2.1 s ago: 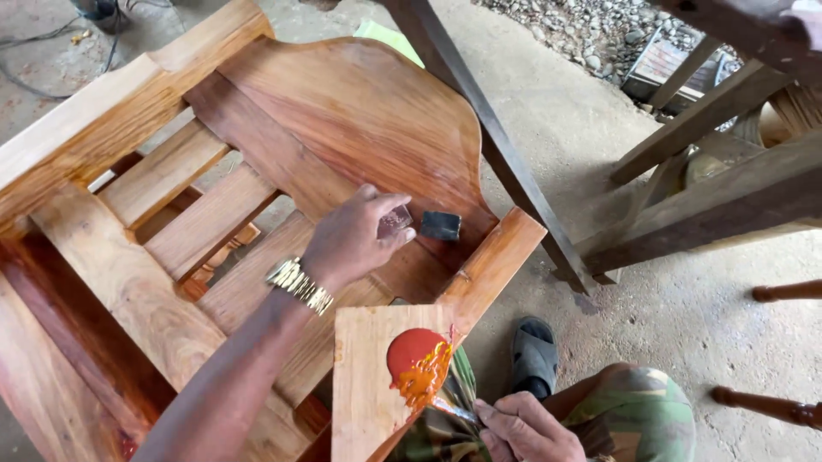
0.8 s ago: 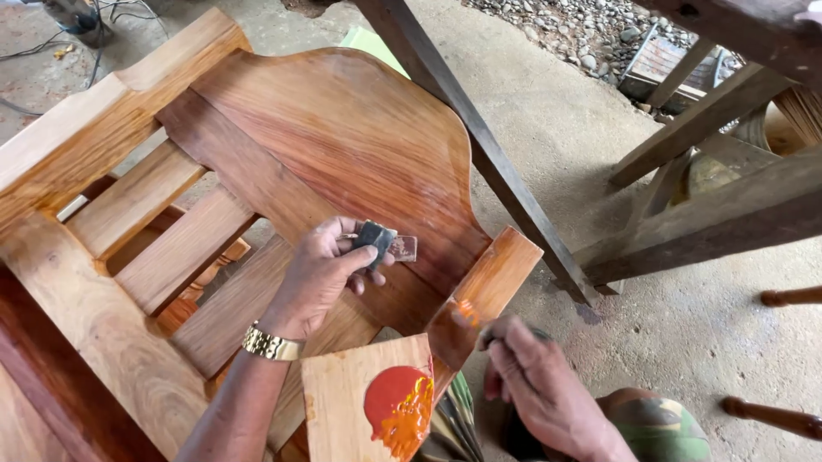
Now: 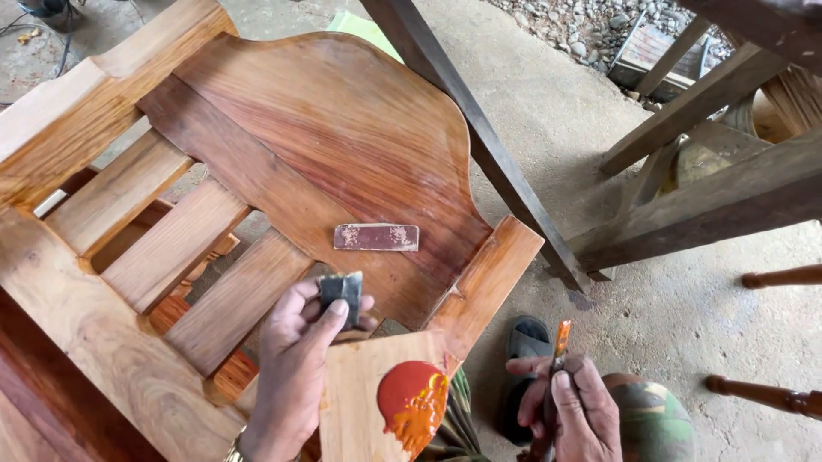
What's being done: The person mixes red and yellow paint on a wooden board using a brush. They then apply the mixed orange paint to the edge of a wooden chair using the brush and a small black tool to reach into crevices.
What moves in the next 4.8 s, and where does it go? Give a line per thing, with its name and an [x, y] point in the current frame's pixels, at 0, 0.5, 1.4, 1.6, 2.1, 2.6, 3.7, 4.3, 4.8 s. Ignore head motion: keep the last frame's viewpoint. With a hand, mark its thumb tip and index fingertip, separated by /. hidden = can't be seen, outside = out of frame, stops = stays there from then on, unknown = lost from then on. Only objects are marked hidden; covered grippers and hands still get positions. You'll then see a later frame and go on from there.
small black flat tool: [340, 296] [372, 274] [446, 288] [446, 288] [434, 281] [435, 284] [434, 271] [453, 278] [428, 271]
paint brush with orange tip: [556, 376] [558, 411] [543, 418] [541, 420] [543, 409] [544, 407] [545, 405] stops
left hand: [343, 305]/[348, 285] [371, 275]/[374, 268] [445, 289]/[437, 296] [447, 287]/[440, 290] [431, 272]/[426, 282] [434, 278]/[449, 271] [426, 270]/[416, 269] [451, 281]/[436, 288] [419, 254]/[426, 252]
right hand: [566, 375]/[542, 374] [569, 410]/[548, 408] [545, 419]/[532, 418] [543, 421]/[532, 415] [548, 419]/[536, 411] [548, 418]/[536, 409] [550, 416]/[538, 407] stops

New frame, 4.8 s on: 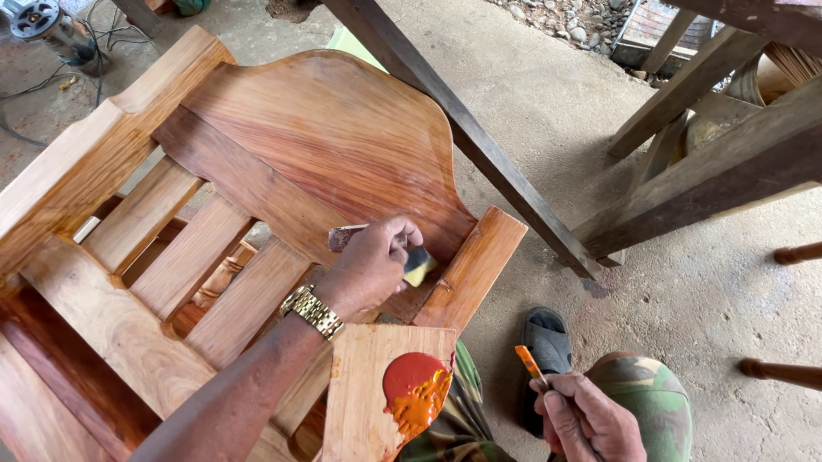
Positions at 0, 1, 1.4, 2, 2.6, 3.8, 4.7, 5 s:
small black flat tool: [416, 264] [411, 238] [463, 276] [462, 248] [430, 278] [431, 259] [433, 271] [432, 273]
paint brush with orange tip: [546, 386] [549, 387] [538, 284] [528, 283] [576, 274] stops
left hand: [408, 249]/[416, 248] [408, 241]/[418, 237] [463, 276]/[462, 267] [454, 252]/[452, 250] [426, 290]/[424, 291] [421, 264]/[415, 278] [421, 286]/[426, 284] [424, 295]/[428, 271]
right hand: [551, 397]/[538, 389] [556, 397]/[542, 389] [487, 301]/[505, 288] [500, 281]/[497, 275] [562, 256]/[534, 262] [583, 254]/[542, 259] [589, 256]/[547, 255] [587, 263]/[549, 254]

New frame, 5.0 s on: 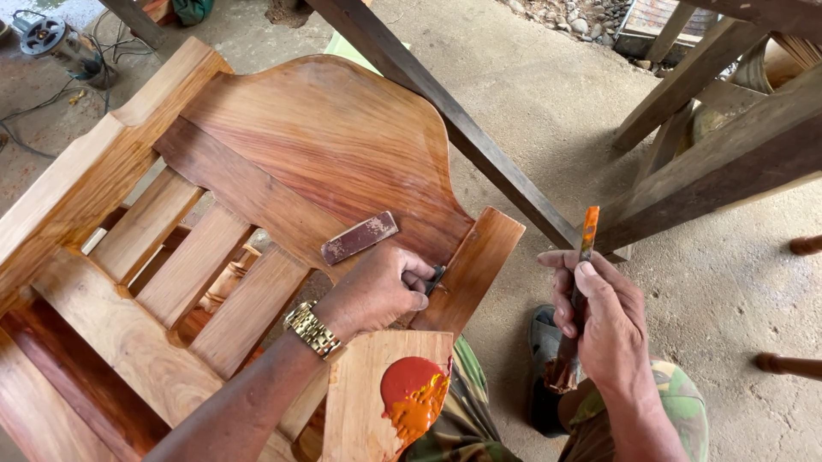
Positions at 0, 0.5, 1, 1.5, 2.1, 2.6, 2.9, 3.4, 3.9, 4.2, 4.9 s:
paint brush with orange tip: [579, 280] [572, 278] [570, 281] [573, 282] [592, 286] [571, 299] [566, 326] [565, 326] [554, 381] [538, 430] [511, 434]
left hand: [424, 302]/[429, 277] [428, 298]/[423, 300] [427, 301]/[438, 272] [421, 289]/[430, 282] [416, 297]/[437, 281] [411, 298]/[440, 280] [410, 299]/[438, 283] stops
right hand: [588, 267]/[550, 258] [577, 266]/[544, 257] [571, 267]/[540, 260] [576, 268]/[543, 259] [591, 273]/[590, 276] [571, 300]/[559, 298] [559, 330]/[550, 327] [559, 331]/[550, 332] [545, 382]/[534, 364] [558, 446]/[530, 417] [513, 438]/[496, 418]

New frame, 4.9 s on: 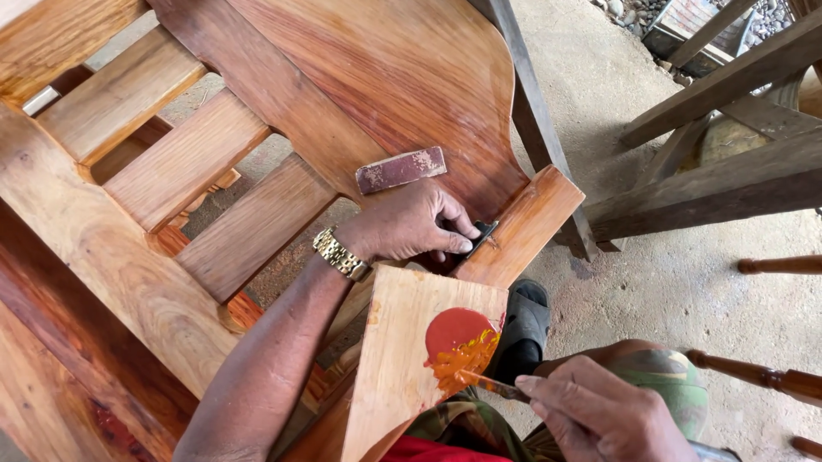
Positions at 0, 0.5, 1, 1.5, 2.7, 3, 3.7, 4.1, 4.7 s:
paint brush with orange tip: [539, 400] [546, 387] [555, 398] [597, 333] [562, 270] stops
right hand: [539, 405]/[526, 384] [554, 387]/[536, 380] [557, 397]/[541, 388] [603, 336]/[582, 322] [549, 268]/[545, 253] [548, 268]/[543, 250] stops

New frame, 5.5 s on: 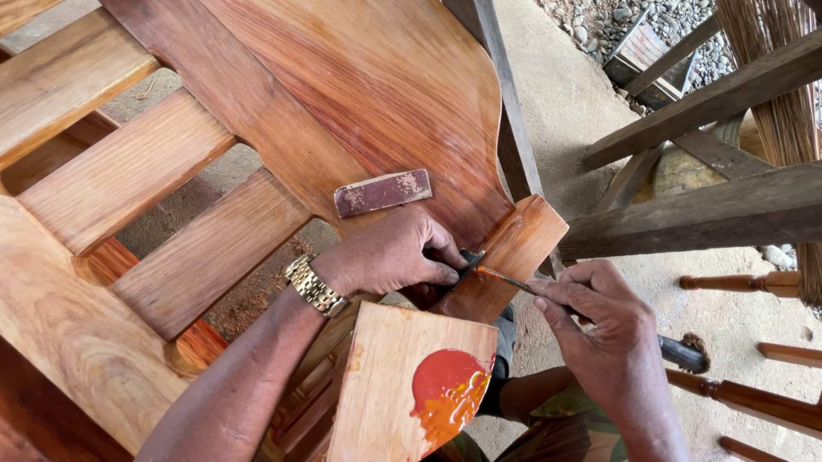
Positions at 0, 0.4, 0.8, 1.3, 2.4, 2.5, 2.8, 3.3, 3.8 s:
left hand: [453, 282]/[459, 267] [453, 282]/[461, 265] [453, 282]/[460, 268] [452, 282]/[461, 267] [449, 285]/[473, 253] stops

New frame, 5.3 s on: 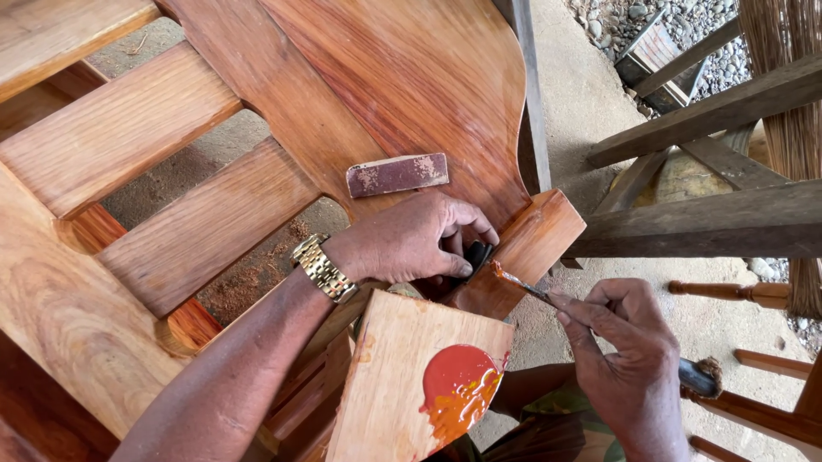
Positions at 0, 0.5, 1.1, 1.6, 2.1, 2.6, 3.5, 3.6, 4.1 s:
paint brush with orange tip: [574, 314] [574, 312] [572, 309] [574, 312] [584, 314] [594, 330] [565, 430] [560, 434] [558, 435]
right hand: [560, 318]/[557, 292] [561, 316]/[559, 289] [557, 315]/[554, 290] [562, 318]/[559, 291] [567, 310]/[567, 287] [578, 320]/[575, 297] [585, 459]/[569, 417] outside/[564, 421] outside/[566, 425]

